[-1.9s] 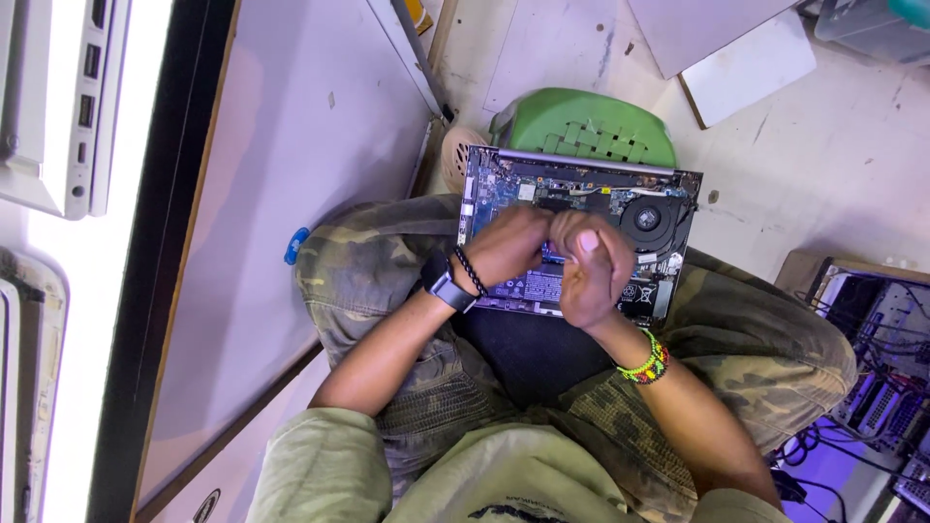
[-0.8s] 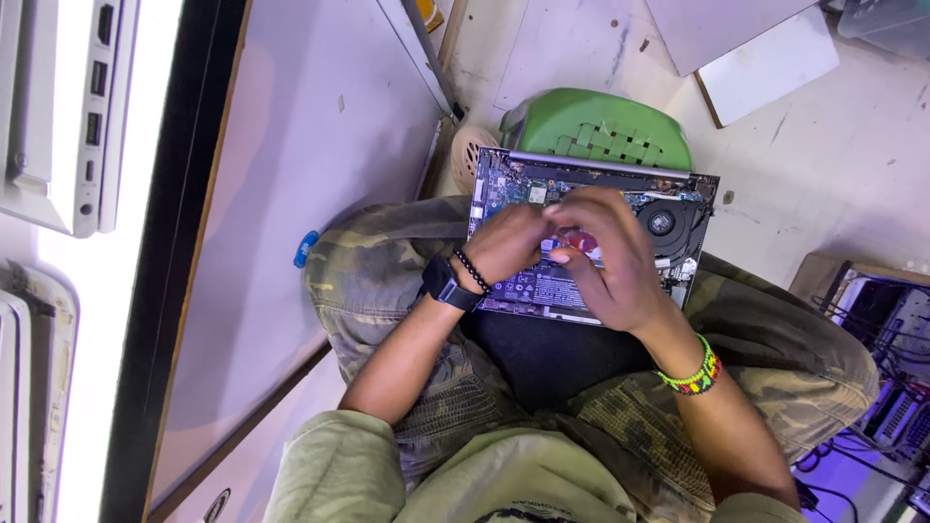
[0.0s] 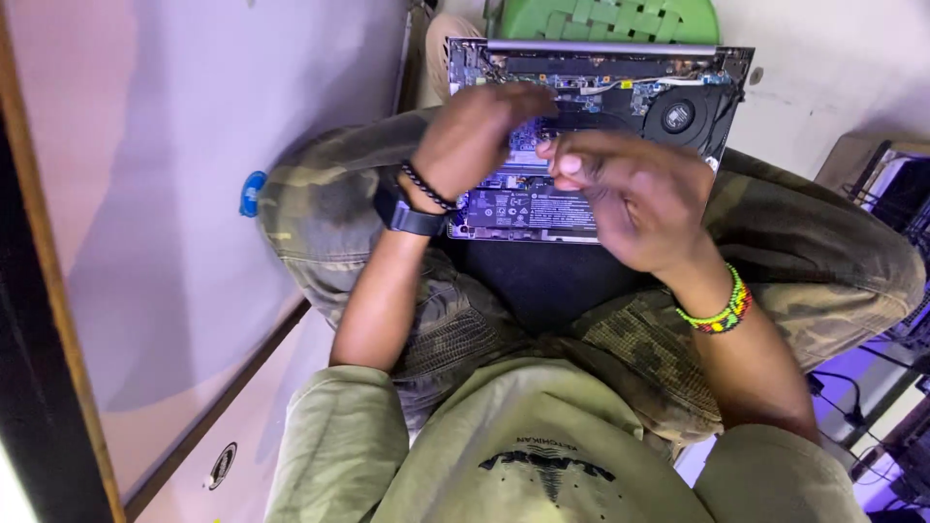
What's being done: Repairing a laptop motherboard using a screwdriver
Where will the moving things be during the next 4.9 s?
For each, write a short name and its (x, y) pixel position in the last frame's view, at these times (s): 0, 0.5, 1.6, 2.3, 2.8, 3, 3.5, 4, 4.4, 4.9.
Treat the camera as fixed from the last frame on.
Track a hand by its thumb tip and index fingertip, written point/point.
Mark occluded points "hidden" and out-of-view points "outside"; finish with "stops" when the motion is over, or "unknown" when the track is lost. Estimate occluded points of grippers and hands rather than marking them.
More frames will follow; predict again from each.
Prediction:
red-handled screwdriver: hidden hidden hidden hidden (574, 161) (569, 163) (574, 153) (584, 157) (587, 147) (626, 139)
left hand: (500, 121)/(547, 112) (526, 152)/(527, 158) (533, 163)/(560, 157) (562, 171)/(567, 138) (556, 164)/(556, 152) (565, 168)/(552, 150) (545, 155)/(563, 149) (562, 156)/(560, 147) (569, 155)/(564, 138) (511, 117)/(528, 99)
right hand: (585, 166)/(578, 179) (587, 199)/(556, 216) (605, 195)/(547, 155) (603, 175)/(580, 172) (569, 204)/(583, 142) (553, 190)/(589, 152) (580, 186)/(578, 106) (566, 160)/(590, 137) (586, 146)/(599, 84) (640, 132)/(675, 63)

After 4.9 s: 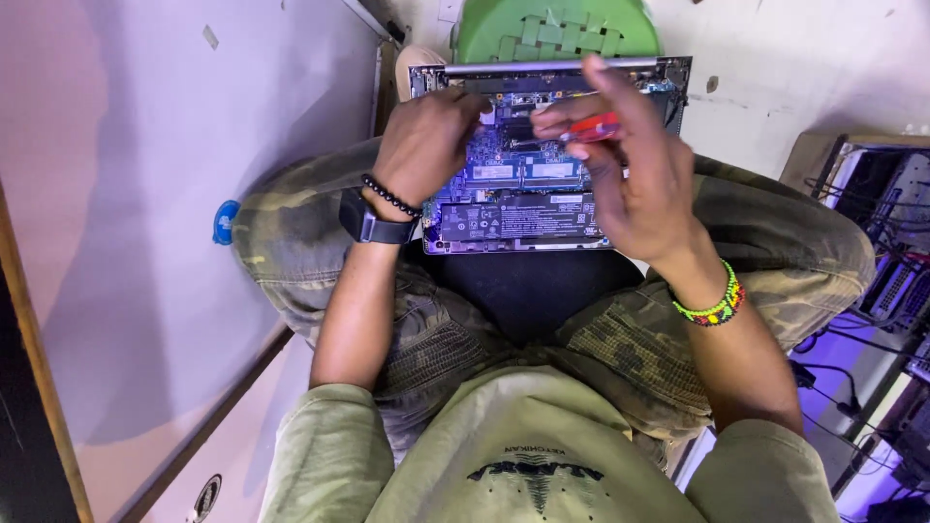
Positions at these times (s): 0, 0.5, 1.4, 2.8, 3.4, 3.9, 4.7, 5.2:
red-handled screwdriver: (564, 137) (603, 108) (598, 106) (605, 114) (611, 112) (584, 141) (611, 148) (640, 129)
open laptop with exposed motherboard: (549, 157) (537, 158) (533, 159) (532, 152) (533, 155) (531, 153) (505, 172) (476, 181)
left hand: (466, 125)/(480, 106) (474, 144)/(476, 143) (476, 143)/(478, 146) (491, 125)/(497, 121) (492, 127)/(496, 126) (494, 130)/(499, 120) (496, 139)/(501, 139) (467, 168)/(469, 157)
right hand: (580, 129)/(594, 61) (618, 101)/(673, 18) (602, 99)/(658, 21) (616, 100)/(625, 84) (621, 99)/(633, 83) (583, 124)/(592, 123) (614, 137)/(638, 130) (611, 125)/(676, 82)

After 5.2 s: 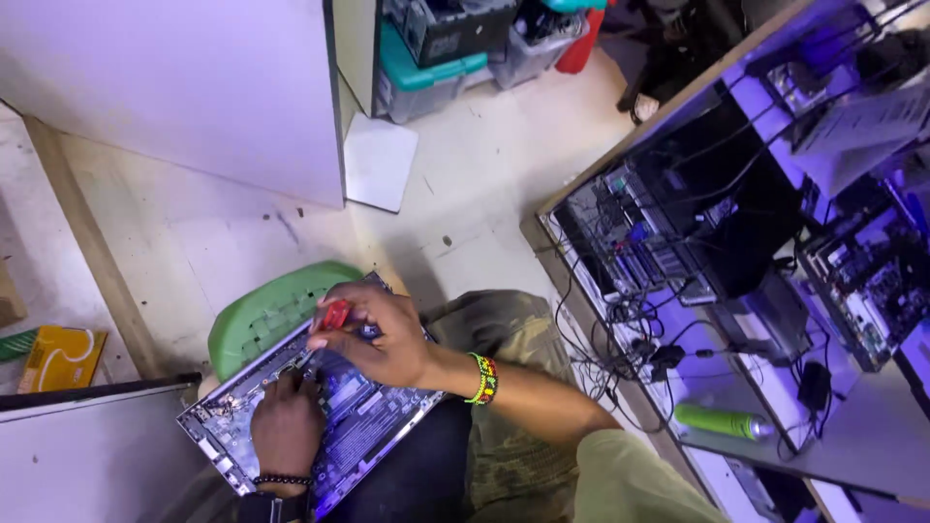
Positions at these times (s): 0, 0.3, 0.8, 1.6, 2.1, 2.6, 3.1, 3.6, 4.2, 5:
red-handled screwdriver: (331, 328) (353, 307) (356, 320) (364, 376) (332, 308) (127, 282) (76, 325) (140, 304) stops
left hand: (309, 396)/(306, 387) (314, 395)/(310, 372) (329, 391)/(318, 366) (330, 410)/(331, 391) (319, 384)/(317, 337) (173, 381)/(156, 328) (123, 363)/(165, 327) (158, 354)/(203, 328) stops
right hand: (317, 336)/(324, 298) (340, 307)/(353, 273) (332, 312)/(329, 265) (332, 361)/(317, 337) (389, 215)/(393, 189) (128, 191)/(117, 199) outside outside outside outside

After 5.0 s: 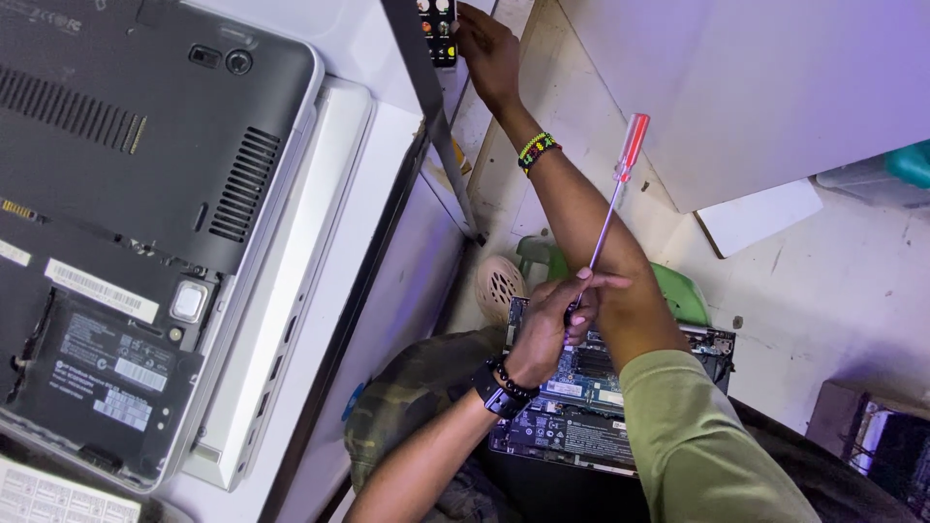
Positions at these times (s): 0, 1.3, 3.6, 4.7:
red-handled screwdriver: (606, 225) (594, 209) (585, 198) (593, 211)
left hand: (584, 274)/(622, 283) (575, 263)/(613, 274) (568, 253)/(606, 260) (564, 269)/(597, 270)
right hand: (457, 32)/(454, 4) (454, 30)/(457, 20) (434, 28)/outside (609, 147)/(600, 115)

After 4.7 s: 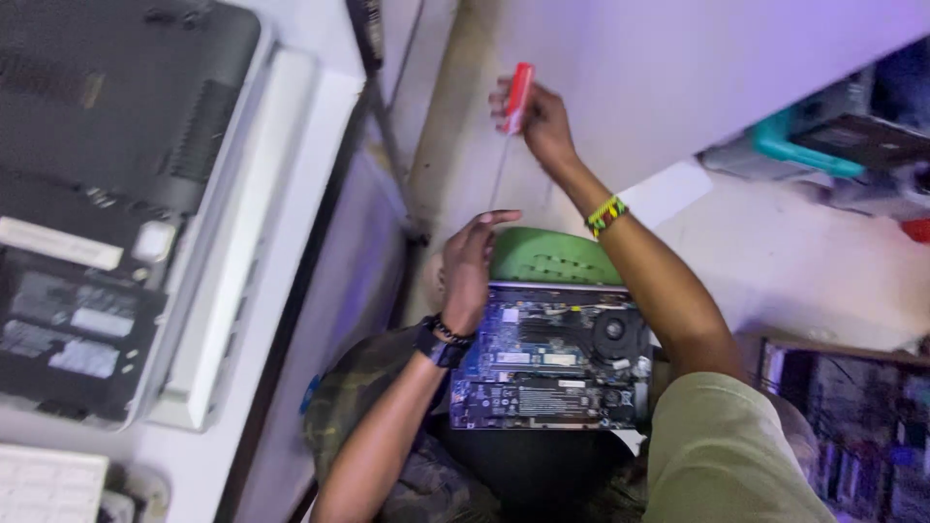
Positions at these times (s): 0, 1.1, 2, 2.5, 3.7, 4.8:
red-handled screwdriver: (503, 163) (626, 291) (748, 259) (670, 312) (630, 333) (658, 301)
open laptop with exposed motherboard: (552, 359) (552, 359) (553, 336) (526, 340) (514, 331) (500, 328)
left hand: (485, 221)/(517, 219) (564, 340)/(573, 324) (537, 334)/(542, 297) (521, 329)/(523, 326) (517, 365)/(523, 354) (510, 364)/(513, 356)
right hand: (515, 112)/(501, 82) (637, 286)/(642, 271) (793, 268)/(805, 249) (618, 322)/(639, 315) (616, 339)/(627, 329) (636, 306)/(663, 263)

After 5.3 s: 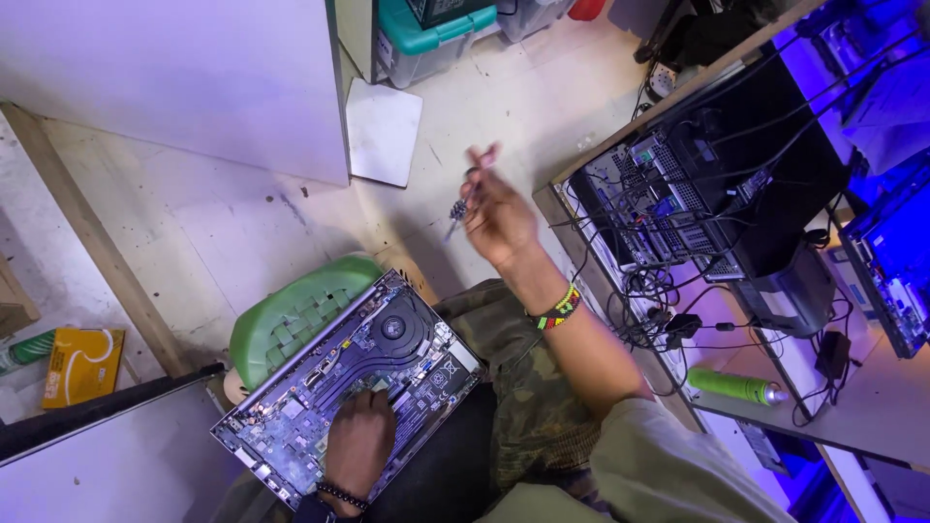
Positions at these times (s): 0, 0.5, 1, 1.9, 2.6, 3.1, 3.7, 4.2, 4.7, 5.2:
red-handled screwdriver: (469, 196) (357, 360) (358, 358) (359, 342) (436, 291) (370, 417) (388, 419) (371, 420) (371, 381) (379, 335)
open laptop with exposed motherboard: (346, 395) (341, 395) (342, 389) (348, 415) (358, 380) (326, 424) (342, 424) (343, 419) (347, 420) (345, 397)
left hand: (386, 407)/(382, 399) (397, 406)/(390, 385) (398, 415)/(399, 380) (442, 431)/(437, 390) (446, 419)/(452, 419) (313, 431)/(265, 369) (314, 432)/(285, 366) (317, 427)/(301, 364) (316, 403)/(323, 359) (379, 449)/(367, 407)
right hand: (487, 167)/(468, 152) (350, 331)/(326, 303) (353, 339)/(342, 332) (330, 332)/(331, 337) (417, 270)/(405, 260) (374, 447)/(354, 301) (378, 423)/(358, 295) (352, 407)/(322, 352) (348, 356)/(332, 311) (377, 340)/(378, 323)

